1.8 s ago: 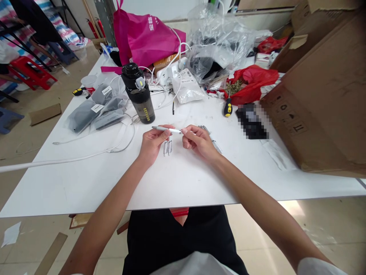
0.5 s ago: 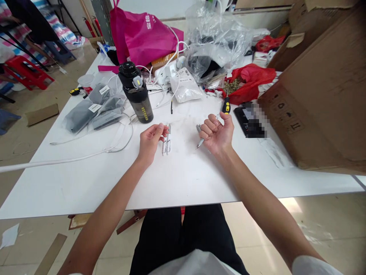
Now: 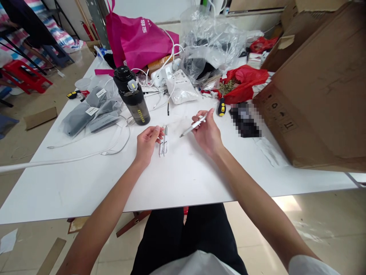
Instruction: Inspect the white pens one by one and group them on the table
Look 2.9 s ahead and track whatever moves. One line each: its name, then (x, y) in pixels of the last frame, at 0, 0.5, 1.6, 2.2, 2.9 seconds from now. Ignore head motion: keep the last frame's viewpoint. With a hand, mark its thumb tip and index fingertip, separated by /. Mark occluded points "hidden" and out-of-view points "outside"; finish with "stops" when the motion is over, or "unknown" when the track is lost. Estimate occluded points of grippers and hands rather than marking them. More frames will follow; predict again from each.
white pen with gray grip: (194, 126) (172, 137) (168, 139) stops
white pen with gray grip: hidden (207, 140) (207, 140) (201, 132) (192, 122)
left hand: (160, 126)/(164, 131) (160, 126)/(161, 133) (167, 134)/(168, 134) (171, 142)/(175, 139) (166, 135)/(167, 133)
right hand: (211, 104)/(197, 119) (169, 149)/(166, 140) (168, 153)/(164, 143) (184, 136)/(185, 136) (195, 131)/(196, 129)

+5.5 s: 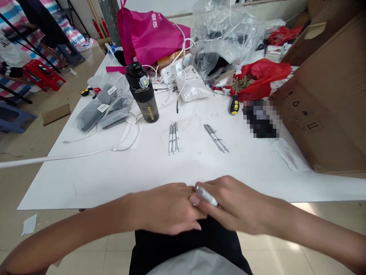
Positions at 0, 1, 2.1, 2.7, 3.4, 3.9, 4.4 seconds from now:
white pen with gray grip: (210, 199) (222, 118) (297, 146) (286, 134) (279, 137) (285, 144) (285, 140)
left hand: (202, 232)/(197, 224) (157, 125)/(161, 127) (136, 123)/(150, 122) stops
right hand: (193, 199)/(206, 209) (217, 118)/(217, 117) (277, 147)/(265, 140) (274, 141)/(268, 142) (268, 140)/(266, 144) (270, 145)/(265, 141) (273, 144)/(269, 141)

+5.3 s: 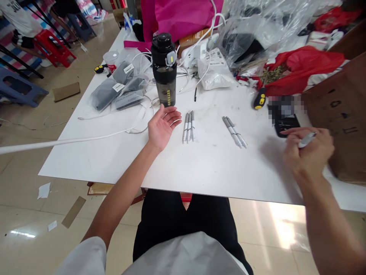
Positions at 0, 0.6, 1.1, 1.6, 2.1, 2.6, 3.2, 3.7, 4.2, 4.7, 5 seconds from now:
white pen with gray grip: (251, 128) (202, 116) (200, 117) (198, 114) (198, 117) (193, 113) (192, 112) (192, 115) (199, 114) stops
left hand: (163, 105)/(172, 108) (201, 101)/(207, 99) (194, 101)/(193, 103) (197, 104)/(200, 104) (197, 105)/(195, 104) (188, 99)/(183, 103) (185, 97)/(181, 102) (181, 95)/(176, 99) (202, 110)/(195, 106) (200, 111)/(197, 109) (200, 109)/(198, 110)

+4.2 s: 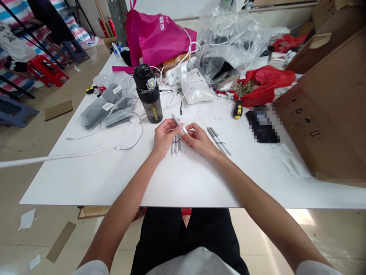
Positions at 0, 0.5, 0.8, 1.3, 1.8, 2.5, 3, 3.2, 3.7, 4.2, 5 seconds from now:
white pen with gray grip: (184, 128) (183, 129) (182, 128) (182, 128) (179, 126) (183, 125) (212, 126) (217, 132) (210, 122) (187, 140) (189, 139)
left hand: (185, 126)/(180, 121) (183, 126)/(182, 124) (183, 125)/(183, 125) (181, 124)/(181, 123) (178, 123)/(178, 122) (181, 125)/(181, 123) (162, 114)/(178, 123) (154, 112)/(175, 121) (158, 112)/(177, 122) (189, 173)/(192, 177) (200, 245)/(197, 261)
right hand: (180, 131)/(185, 133) (181, 130)/(184, 135) (183, 129)/(184, 136) (184, 128)/(185, 135) (185, 127)/(186, 131) (193, 118)/(191, 130) (226, 100)/(217, 119) (231, 103)/(225, 125) (229, 101)/(215, 117) (187, 153)/(182, 140) (183, 232)/(204, 231)

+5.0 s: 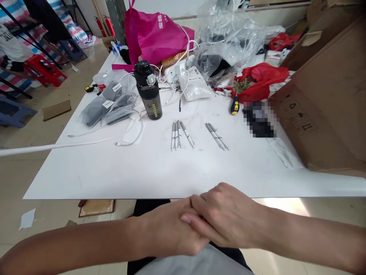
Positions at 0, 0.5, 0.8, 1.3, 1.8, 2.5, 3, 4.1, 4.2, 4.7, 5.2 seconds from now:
white pen with gray grip: (219, 137) (219, 137) (219, 137) (220, 132) (186, 118) (182, 124) (184, 126) (183, 124) stops
left hand: (200, 230)/(196, 244) (209, 212)/(196, 210) (203, 149)/(205, 151) (165, 116)/(167, 121) (167, 117)/(173, 114) (178, 123)/(177, 119) (176, 122)/(174, 121) (168, 115)/(163, 121) (167, 115)/(163, 120) (161, 113)/(159, 119) (163, 113)/(160, 119)
right hand: (184, 216)/(202, 217) (190, 185)/(205, 193) (212, 133)/(216, 132) (213, 134)/(218, 135) (187, 120)/(188, 126) (182, 127)/(182, 140) (183, 127)/(180, 139) (187, 130)/(180, 128) (186, 130)/(179, 127) (185, 130)/(184, 131) (186, 129)/(184, 130)

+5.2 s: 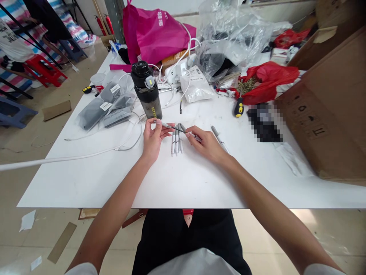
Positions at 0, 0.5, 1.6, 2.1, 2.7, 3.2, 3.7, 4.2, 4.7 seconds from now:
white pen with gray grip: (181, 131) (182, 130) (179, 120) (179, 120) (179, 117) (182, 116) (187, 118) (193, 118) (194, 119)
left hand: (162, 118)/(159, 124) (183, 128)/(179, 125) (180, 119)/(179, 118) (176, 115)/(178, 116) (177, 114)/(178, 115) (178, 115)/(180, 113) (183, 118)/(184, 116) (190, 125)/(187, 123) (190, 125)/(189, 123)
right hand: (186, 134)/(185, 136) (181, 134)/(180, 129) (184, 125)/(181, 124) (183, 124)/(185, 127) (192, 112)/(189, 123) (191, 115)/(190, 113) (192, 114)/(191, 109) (196, 110)/(196, 115) (193, 112)/(193, 113)

